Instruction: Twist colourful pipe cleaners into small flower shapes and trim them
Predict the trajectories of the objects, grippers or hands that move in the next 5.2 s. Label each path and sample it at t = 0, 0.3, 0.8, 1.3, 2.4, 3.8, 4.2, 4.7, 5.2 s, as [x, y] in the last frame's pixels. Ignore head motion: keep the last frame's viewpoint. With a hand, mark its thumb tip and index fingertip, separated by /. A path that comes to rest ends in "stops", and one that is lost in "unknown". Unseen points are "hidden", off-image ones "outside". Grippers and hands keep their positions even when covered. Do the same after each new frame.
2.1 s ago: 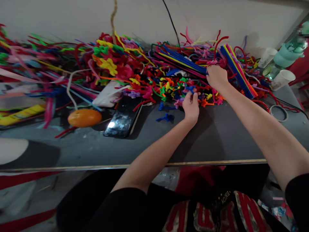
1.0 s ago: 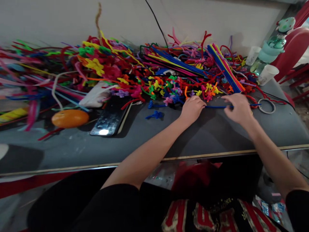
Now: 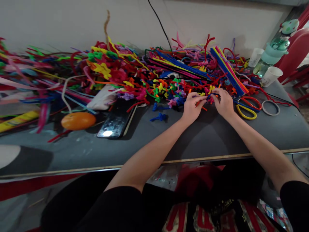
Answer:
blue pipe cleaner: [211, 96] [211, 97] [208, 96] [208, 98] [207, 105] [207, 103] [208, 105] [209, 101] [207, 98]
left hand: [204, 100]/[206, 97] [207, 101]/[207, 98] [204, 98]/[205, 100] [206, 101]/[208, 100] [203, 104]/[207, 103] [204, 105]/[205, 103] [203, 104]/[200, 112] [208, 101]/[207, 103] [202, 97]/[203, 102]
right hand: [212, 94]/[210, 92] [212, 95]/[211, 95] [212, 95]/[211, 96] [208, 100]/[206, 102] [208, 108]/[210, 110] [207, 104]/[206, 106] [206, 107]/[205, 108] [210, 103]/[210, 106] [213, 96]/[209, 96]

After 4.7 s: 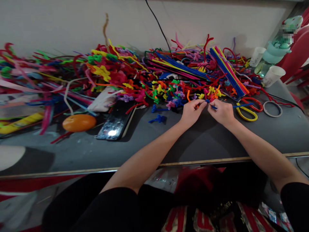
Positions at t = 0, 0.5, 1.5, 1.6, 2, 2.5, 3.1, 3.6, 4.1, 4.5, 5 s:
blue pipe cleaner: [209, 102] [206, 100] [205, 101] [206, 100] [206, 101] [210, 115] [204, 103] [207, 102] [205, 108] stops
left hand: [207, 102]/[207, 104] [202, 98]/[202, 104] [205, 100]/[205, 104] [205, 100]/[205, 104] [202, 101]/[205, 100] [208, 112]/[210, 112] [203, 102]/[197, 107] [206, 104]/[205, 102] [204, 105]/[203, 108] [204, 102]/[203, 106] [206, 102]/[204, 107]
right hand: [209, 104]/[210, 107] [212, 98]/[208, 97] [207, 101]/[204, 103] [206, 101]/[204, 103] [207, 103]/[207, 106] [210, 118]/[210, 117] [206, 104]/[205, 108] [209, 104]/[207, 104] [206, 109]/[204, 109] [206, 107]/[205, 107] [207, 108]/[206, 107]

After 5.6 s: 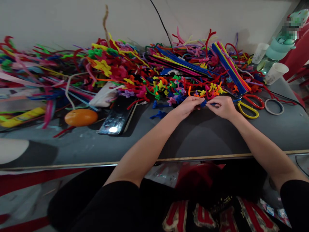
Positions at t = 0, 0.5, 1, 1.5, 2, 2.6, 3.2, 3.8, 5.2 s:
blue pipe cleaner: [204, 103] [206, 103] [208, 101] [210, 98] [207, 97] [209, 104] [208, 105] [207, 105] [205, 103]
right hand: [207, 104]/[205, 105] [208, 103]/[206, 103] [209, 102]/[207, 103] [214, 95]/[211, 95] [209, 100]/[207, 100] [209, 104]/[212, 108] [210, 105]/[208, 108] [207, 106]/[206, 108] [206, 103]/[206, 106]

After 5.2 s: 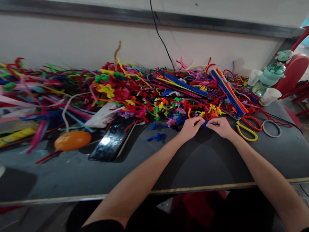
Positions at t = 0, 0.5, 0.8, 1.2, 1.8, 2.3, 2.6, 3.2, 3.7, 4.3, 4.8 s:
blue pipe cleaner: [205, 124] [206, 121] [205, 120] [207, 119] [210, 120] [208, 119] [206, 117] [208, 118] [208, 128] [208, 123] [206, 122]
left hand: [205, 120]/[205, 124] [205, 120]/[205, 121] [202, 117]/[203, 120] [205, 122]/[204, 121] [206, 124]/[208, 121] [206, 121]/[205, 120] [205, 121]/[203, 120] [205, 121]/[206, 119] [206, 127]/[208, 125] [205, 121]/[204, 125] [204, 118]/[204, 122]
right hand: [206, 125]/[205, 127] [207, 122]/[206, 124] [208, 120]/[205, 121] [210, 119]/[208, 118] [212, 116]/[209, 116] [207, 119]/[205, 119] [204, 122]/[205, 120] [206, 122]/[207, 120] [207, 132]/[207, 131] [208, 124]/[206, 122] [207, 124]/[206, 124]

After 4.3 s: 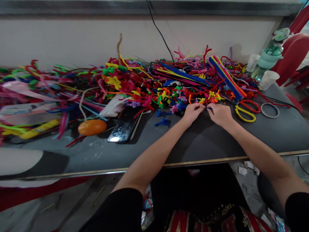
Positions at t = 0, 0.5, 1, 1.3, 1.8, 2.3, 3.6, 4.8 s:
left hand: [205, 107]/[204, 110] [204, 104]/[204, 108] [204, 105]/[204, 107] [209, 111]/[210, 111] [206, 106]/[206, 106] [206, 106]/[209, 105] [205, 110]/[205, 115] [206, 106]/[205, 107]
right hand: [208, 109]/[207, 108] [207, 109]/[206, 109] [212, 107]/[207, 107] [212, 100]/[211, 102] [209, 105]/[207, 106] [209, 107]/[209, 108] [210, 111]/[209, 110] [209, 102]/[208, 104]

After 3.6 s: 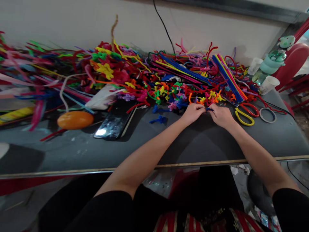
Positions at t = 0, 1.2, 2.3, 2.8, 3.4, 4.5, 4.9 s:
blue pipe cleaner: [208, 110] [208, 106] [206, 104] stops
left hand: [204, 110]/[204, 116] [206, 107]/[204, 107] [207, 104]/[204, 107] [206, 103]/[206, 104] [205, 103]/[204, 104] [204, 104]/[205, 103] [204, 105]/[205, 102]
right hand: [209, 112]/[208, 111] [209, 103]/[208, 104] [209, 105]/[205, 102] [208, 105]/[205, 103] [207, 102]/[208, 102] [205, 104]/[205, 104] [205, 104]/[206, 104]

